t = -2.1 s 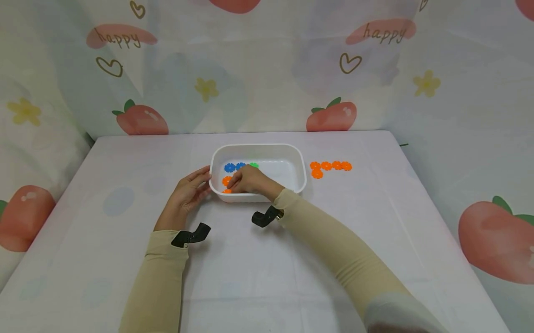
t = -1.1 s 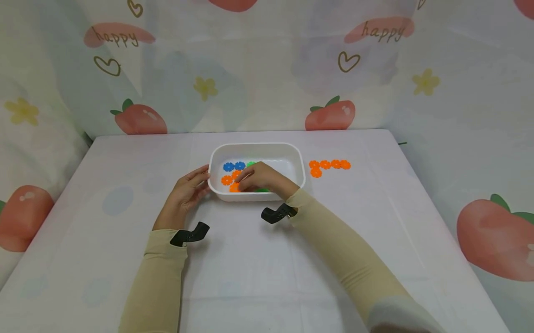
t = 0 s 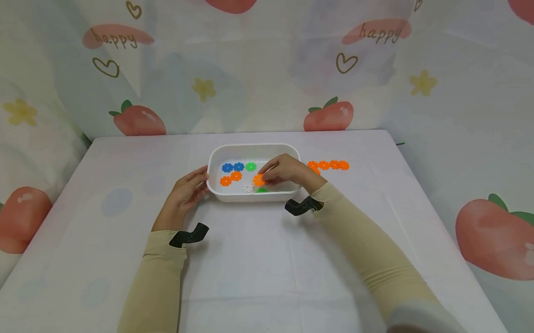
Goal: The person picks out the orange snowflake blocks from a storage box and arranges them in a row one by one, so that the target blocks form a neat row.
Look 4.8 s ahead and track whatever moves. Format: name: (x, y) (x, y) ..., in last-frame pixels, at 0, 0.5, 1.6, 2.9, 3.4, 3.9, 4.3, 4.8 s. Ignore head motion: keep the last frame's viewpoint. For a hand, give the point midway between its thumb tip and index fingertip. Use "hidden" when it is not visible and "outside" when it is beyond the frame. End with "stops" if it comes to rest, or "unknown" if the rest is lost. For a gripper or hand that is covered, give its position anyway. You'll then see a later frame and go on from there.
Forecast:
orange snowflake block: (259, 180) (268, 174) (293, 170) (320, 168) (324, 172) stops
right hand: (271, 177) (279, 171) (305, 167) (332, 165) (337, 170) stops

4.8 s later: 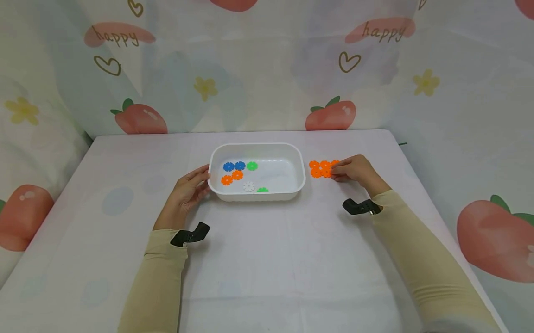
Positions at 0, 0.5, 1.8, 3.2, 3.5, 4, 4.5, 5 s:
right hand: (342, 170) (337, 162) (256, 162) (247, 173) (247, 174) (247, 173) (248, 173) (255, 172)

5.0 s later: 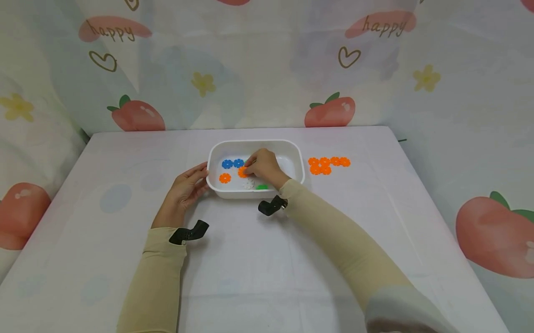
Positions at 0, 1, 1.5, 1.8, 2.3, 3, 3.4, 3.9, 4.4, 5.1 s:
orange snowflake block: (243, 172) (260, 171) (264, 171) (265, 170) (276, 164) (286, 160) (294, 159) (304, 158) (313, 158) (324, 161)
right hand: (254, 169) (270, 170) (275, 168) (277, 167) (287, 163) (297, 158) (304, 156) (315, 156) (324, 155) (335, 158)

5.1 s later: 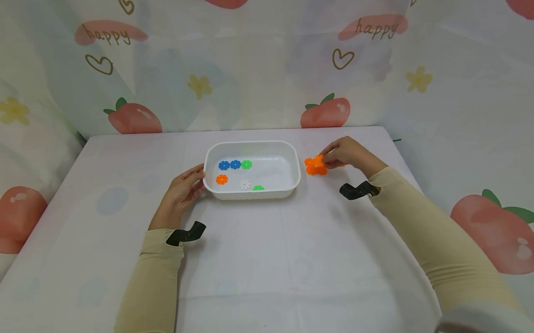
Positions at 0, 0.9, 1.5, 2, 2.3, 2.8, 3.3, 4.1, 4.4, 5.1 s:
orange snowflake block: (320, 161) (327, 167) stops
right hand: (330, 158) (339, 164) (341, 166) (342, 166) (343, 166) (343, 163) (325, 147) (275, 141) (258, 146) (240, 164)

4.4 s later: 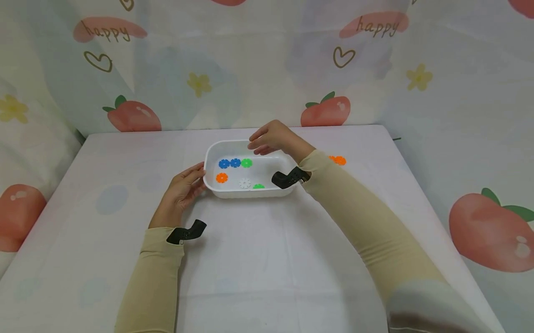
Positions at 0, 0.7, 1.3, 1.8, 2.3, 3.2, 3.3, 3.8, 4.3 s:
right hand: (259, 144) (240, 162) (235, 171) stops

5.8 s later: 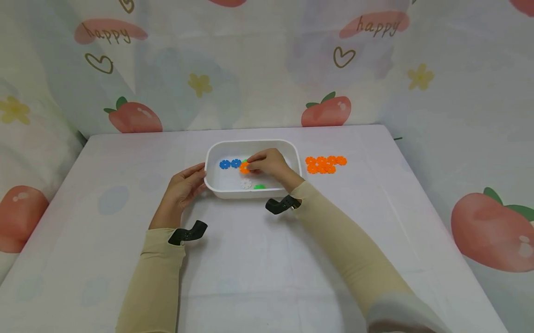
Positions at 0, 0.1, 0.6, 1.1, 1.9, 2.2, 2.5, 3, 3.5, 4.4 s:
orange snowflake block: (245, 168) (248, 167) (258, 166) (266, 162) (281, 160) (287, 160) (294, 159) (306, 159) (319, 160) (333, 164)
right hand: (257, 165) (260, 164) (270, 163) (278, 160) (293, 158) (299, 157) (306, 157) (318, 155) (330, 157) (347, 161)

